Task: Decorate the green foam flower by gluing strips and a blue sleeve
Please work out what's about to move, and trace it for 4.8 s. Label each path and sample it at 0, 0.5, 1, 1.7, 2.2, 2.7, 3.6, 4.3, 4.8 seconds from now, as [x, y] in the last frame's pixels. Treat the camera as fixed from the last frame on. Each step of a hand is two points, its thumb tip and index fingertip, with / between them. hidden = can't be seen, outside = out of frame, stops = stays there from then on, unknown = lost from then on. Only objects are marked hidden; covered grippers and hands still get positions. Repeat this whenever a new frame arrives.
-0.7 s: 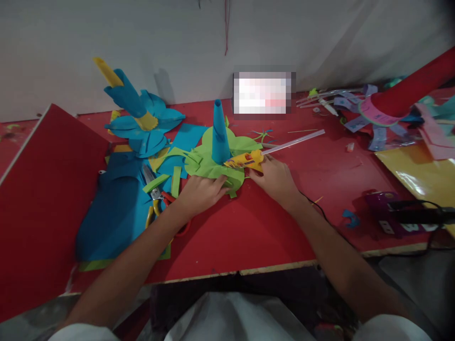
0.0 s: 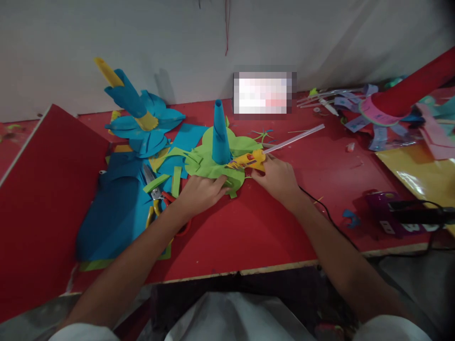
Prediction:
yellow hot glue gun: [250, 160] [266, 152] [269, 150] [277, 148] [279, 146] [252, 160] stops
green foam strip: [156, 184] [156, 184] [156, 184] [156, 184] [156, 184] [156, 184] hidden [190, 150] [208, 160]
left hand: [227, 187]/[223, 180] [208, 150]/[203, 131] [228, 116]/[220, 120] [229, 143]/[224, 134] [232, 132]/[222, 126] [221, 132]/[214, 119] unknown
right hand: [256, 169]/[256, 159] [267, 162]/[270, 156] [268, 162]/[272, 158] [272, 158]/[276, 159] [274, 156]/[278, 157] [252, 167]/[257, 158] [252, 168]/[257, 158] [254, 166]/[259, 155] [258, 168]/[256, 156]

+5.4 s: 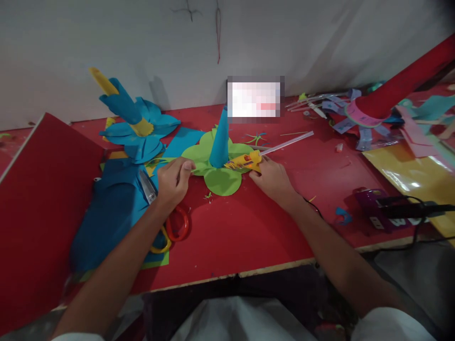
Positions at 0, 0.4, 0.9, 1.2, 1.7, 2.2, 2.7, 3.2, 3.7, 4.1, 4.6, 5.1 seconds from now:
green foam strip: [201, 168] [203, 169] [203, 168] [203, 169] [213, 176] [221, 175] [221, 175] [222, 175] [223, 175] [225, 176] [217, 173] [225, 176]
left hand: [189, 161]/[195, 171] [191, 163]/[196, 171] [192, 164]/[197, 171] [191, 164]/[197, 172] [201, 178]/[215, 178] [214, 181]/[225, 180] [216, 186]/[221, 187] [214, 187]/[217, 188] [218, 185]/[220, 185] [220, 187]/[222, 187] [210, 175]/[209, 177] [220, 188]/[224, 186]

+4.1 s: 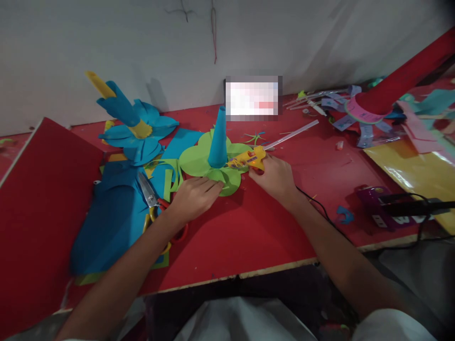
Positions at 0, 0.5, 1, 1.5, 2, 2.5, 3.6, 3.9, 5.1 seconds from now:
yellow hot glue gun: [251, 159] [250, 159] [246, 162] [246, 160] [247, 160] [248, 160] [242, 164] stops
green foam strip: [223, 176] [215, 174] [222, 177] [225, 178] [228, 183] [226, 182] stops
left hand: [219, 188]/[221, 188] [209, 176]/[208, 178] [219, 188]/[222, 187] [220, 190]/[222, 189] [230, 205]/[231, 187] [228, 201]/[230, 190] [226, 194]/[221, 184] stops
right hand: [253, 168]/[256, 160] [253, 169]/[255, 163] [247, 170]/[251, 163] [249, 169]/[252, 161] [249, 169]/[252, 161] [250, 169]/[254, 161] [244, 171]/[248, 161] [246, 171]/[248, 161] [255, 171]/[250, 161]

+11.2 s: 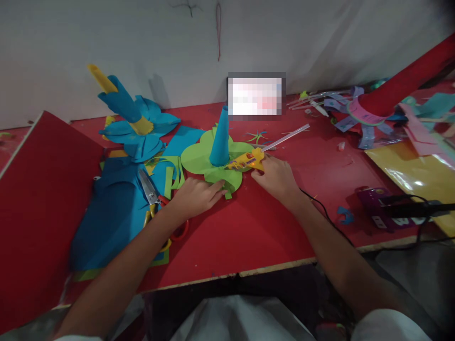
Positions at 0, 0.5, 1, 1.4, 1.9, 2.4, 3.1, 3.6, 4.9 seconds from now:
yellow hot glue gun: [249, 159] [249, 160] [245, 161] [253, 158] [261, 149] [259, 155] [268, 151] [264, 153] [251, 161]
green foam strip: [226, 184] [226, 184] [226, 184] [225, 184] [225, 184] [225, 184] [244, 164] [237, 155] [243, 144]
left hand: [225, 191]/[221, 183] [225, 191]/[222, 183] [225, 191]/[221, 183] [215, 179]/[217, 178] [212, 169]/[212, 167] [211, 133]/[213, 124] [228, 107]/[217, 108] [229, 121]/[218, 119] [165, 151]/[161, 154]
right hand: [259, 169]/[256, 161] [254, 169]/[255, 159] [252, 169]/[253, 159] [254, 167]/[256, 164] [248, 162]/[255, 162] [254, 167]/[265, 169] [259, 162]/[265, 166] [258, 163]/[263, 166] [253, 169]/[255, 161]

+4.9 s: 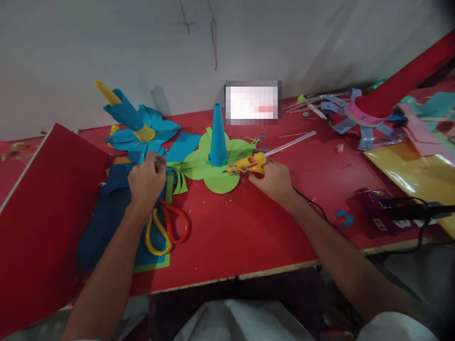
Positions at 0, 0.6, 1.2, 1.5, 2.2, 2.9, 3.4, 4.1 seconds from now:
green foam strip: [169, 188] [173, 182] [155, 165] [161, 169] [140, 159] [151, 156] [163, 170] [188, 178]
left hand: [167, 157]/[163, 160] [175, 173]/[169, 176] [140, 152]/[144, 156] [149, 155]/[153, 159] [120, 157]/[120, 164] [146, 150]/[139, 159] [176, 156]/[163, 156] [186, 174]/[187, 164]

